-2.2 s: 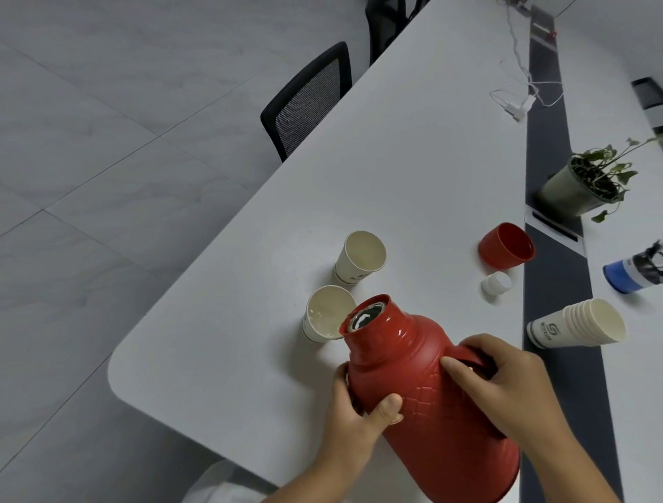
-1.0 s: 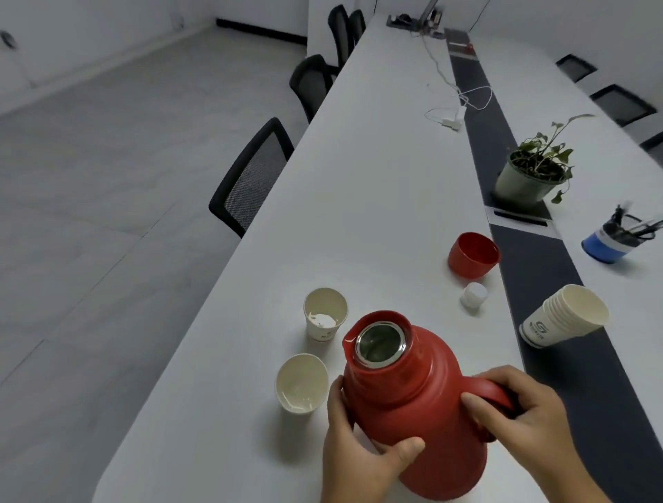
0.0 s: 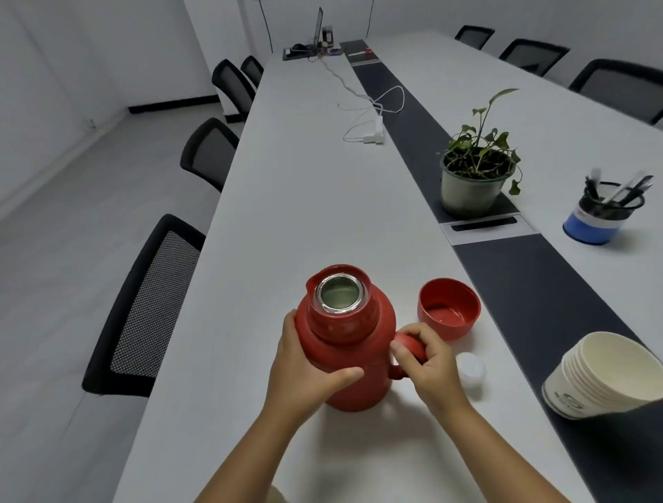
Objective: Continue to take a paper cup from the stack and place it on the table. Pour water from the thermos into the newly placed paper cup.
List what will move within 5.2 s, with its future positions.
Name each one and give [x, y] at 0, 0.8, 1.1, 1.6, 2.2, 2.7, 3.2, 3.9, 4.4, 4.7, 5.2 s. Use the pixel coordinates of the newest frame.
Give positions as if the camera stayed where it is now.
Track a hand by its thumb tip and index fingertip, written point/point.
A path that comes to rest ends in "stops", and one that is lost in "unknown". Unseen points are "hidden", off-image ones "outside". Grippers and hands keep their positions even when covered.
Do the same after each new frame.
white paper cup: [616, 370] [616, 370] [616, 370] [616, 370] [626, 359] [656, 345] outside outside outside stops
left hand: [362, 374]/[316, 310] [431, 401]/[396, 356] [548, 412]/[502, 366] [611, 381]/[536, 334] [601, 391]/[547, 339] [612, 392]/[557, 345] [550, 479]/[491, 428] outside outside outside [330, 356]/[273, 320]
right hand: [396, 345]/[398, 343] [540, 372]/[536, 366] [609, 396]/[612, 370] [589, 370]/[573, 348] [593, 382]/[590, 376] [610, 367]/[623, 350] outside outside/[373, 433] outside/[365, 428] [432, 479]/[423, 424] [396, 334]/[397, 330]

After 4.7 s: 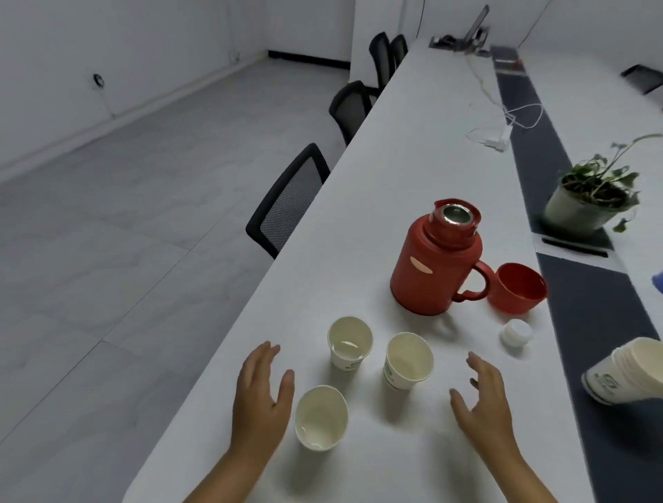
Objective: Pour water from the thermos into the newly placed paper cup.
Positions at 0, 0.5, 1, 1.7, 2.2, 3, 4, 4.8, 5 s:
red thermos: [437, 259] [437, 262] [461, 276] [548, 411] [527, 436] [510, 427] [513, 429] [519, 432] [521, 432]
left hand: [288, 375]/[279, 349] [418, 277]/[379, 241] [450, 302]/[436, 249] [536, 418]/[479, 353] [513, 438]/[456, 381] [493, 429]/[451, 393] [494, 429]/[454, 397] stops
right hand: [454, 396]/[466, 353] [464, 294]/[468, 290] [482, 323]/[491, 322] [598, 417]/[590, 401] [555, 424]/[559, 407] [528, 404]/[532, 394] [526, 400]/[529, 390] stops

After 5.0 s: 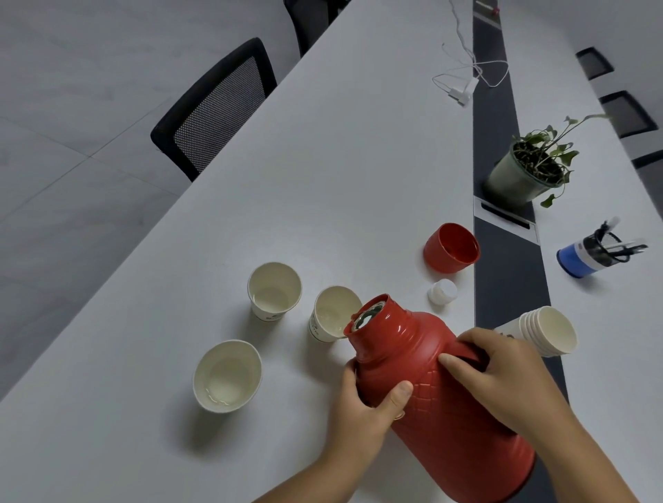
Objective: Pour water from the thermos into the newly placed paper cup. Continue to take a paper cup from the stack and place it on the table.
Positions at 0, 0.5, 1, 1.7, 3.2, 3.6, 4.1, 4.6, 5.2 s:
red thermos: [437, 399] [436, 398] [432, 390] [445, 304] [401, 225] stops
white paper cup: [553, 330] [553, 330] [553, 330] [553, 330] [553, 330] [553, 330] [551, 335] [622, 359] [358, 399]
left hand: [412, 388]/[378, 356] [412, 391]/[378, 358] [419, 399]/[373, 350] [458, 334]/[415, 245] [447, 352]/[454, 328] [505, 356]/[480, 307] [521, 357]/[512, 319] [521, 354]/[485, 294] [213, 449]/[199, 427]
right hand: [442, 360]/[450, 355] [440, 360]/[449, 355] [449, 369]/[456, 364] [471, 340]/[476, 336] [517, 368]/[533, 356] [505, 355]/[508, 348] [513, 357]/[516, 350] [559, 373]/[608, 381] [336, 418]/[368, 354]

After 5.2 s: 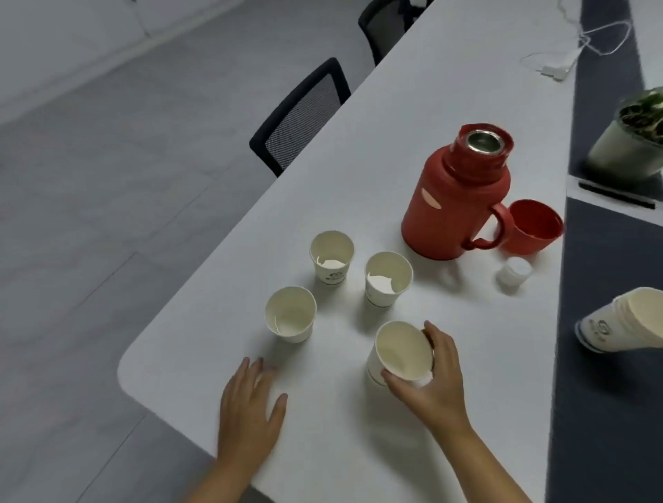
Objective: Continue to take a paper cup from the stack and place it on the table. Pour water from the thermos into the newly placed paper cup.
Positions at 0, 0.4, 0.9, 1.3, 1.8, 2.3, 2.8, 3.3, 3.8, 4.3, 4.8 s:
red thermos: [457, 195] [457, 195] [457, 195] [457, 195] [454, 210] [519, 296] [472, 452] [454, 435] [458, 427] [455, 423] [451, 426]
white paper cup: [400, 354] [354, 335] stops
left hand: [282, 392]/[273, 376] [293, 397]/[280, 373] [269, 317]/[262, 292] [410, 233]/[394, 200] [439, 238]/[441, 181] [516, 334]/[486, 248] [464, 456]/[423, 367] [451, 452]/[399, 372] [447, 444]/[406, 388] [442, 438]/[408, 389] [440, 437]/[409, 392]
right hand: [385, 379]/[421, 327] [343, 357]/[383, 314] [407, 378]/[437, 332] [479, 264]/[503, 241] [473, 268]/[480, 263] [588, 353]/[584, 338] [540, 433]/[542, 430] [502, 412]/[504, 403] [485, 390]/[487, 380] [476, 384]/[480, 374] [474, 381]/[478, 376]

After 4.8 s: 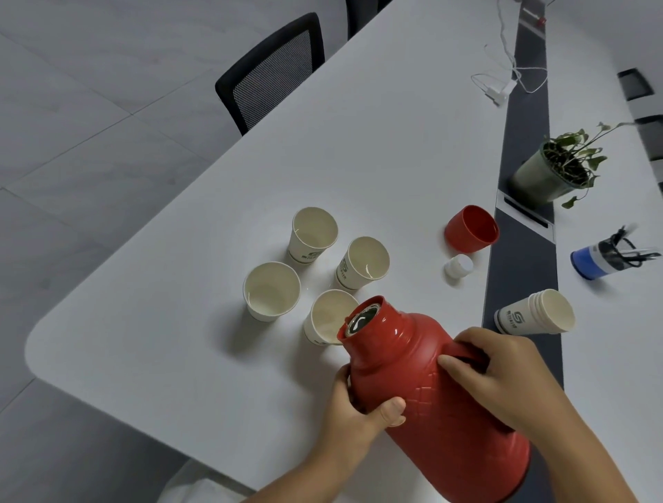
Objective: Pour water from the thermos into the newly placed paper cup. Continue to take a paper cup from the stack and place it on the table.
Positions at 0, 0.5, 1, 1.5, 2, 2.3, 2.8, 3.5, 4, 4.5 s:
red thermos: [430, 400] [432, 404] [433, 403] [433, 404] [434, 404] [433, 403] [450, 377] [448, 222] [424, 188] [426, 189]
left hand: [407, 408]/[372, 369] [405, 407]/[371, 371] [407, 408]/[374, 371] [406, 407]/[371, 371] [408, 409]/[372, 371] [411, 425]/[367, 369] [448, 422]/[386, 317] [427, 243]/[427, 193] [404, 217]/[408, 163] [440, 288]/[440, 249]
right hand: [441, 361]/[448, 358] [440, 360]/[446, 355] [441, 359]/[447, 349] [441, 360]/[447, 350] [442, 363]/[446, 349] [449, 371]/[455, 366] [480, 395]/[492, 383] [441, 254]/[452, 254] [417, 225]/[425, 226] [493, 319]/[499, 311]

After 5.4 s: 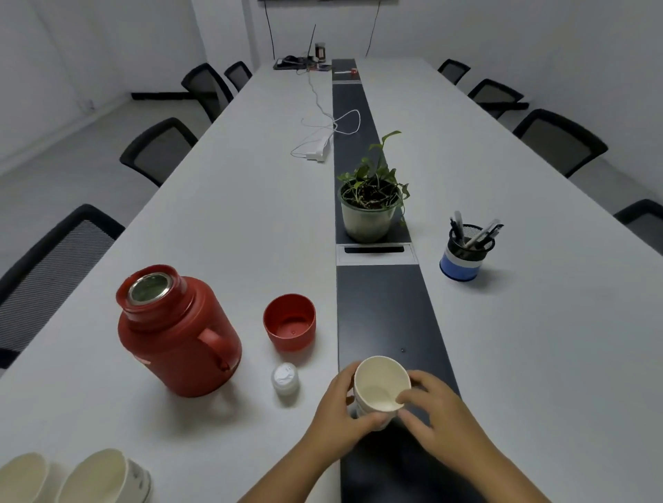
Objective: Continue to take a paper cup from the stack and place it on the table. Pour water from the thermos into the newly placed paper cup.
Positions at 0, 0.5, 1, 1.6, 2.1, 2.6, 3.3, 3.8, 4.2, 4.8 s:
white paper cup: [381, 385] [381, 385] [395, 399] [439, 379] [327, 478] [210, 456] [206, 477] [221, 457] [206, 474] [193, 499]
left hand: [388, 416]/[371, 369] [397, 420]/[378, 371] [399, 421]/[384, 371] [416, 423]/[393, 365] outside outside outside outside outside [159, 445]/[138, 406]
right hand: [398, 416]/[394, 404] [424, 406]/[417, 377] [408, 425]/[408, 418] [443, 409]/[463, 393] outside/[348, 408] [205, 491]/[233, 410] outside/[240, 435] [202, 495]/[241, 426] outside/[235, 440] [277, 399]/[288, 360]

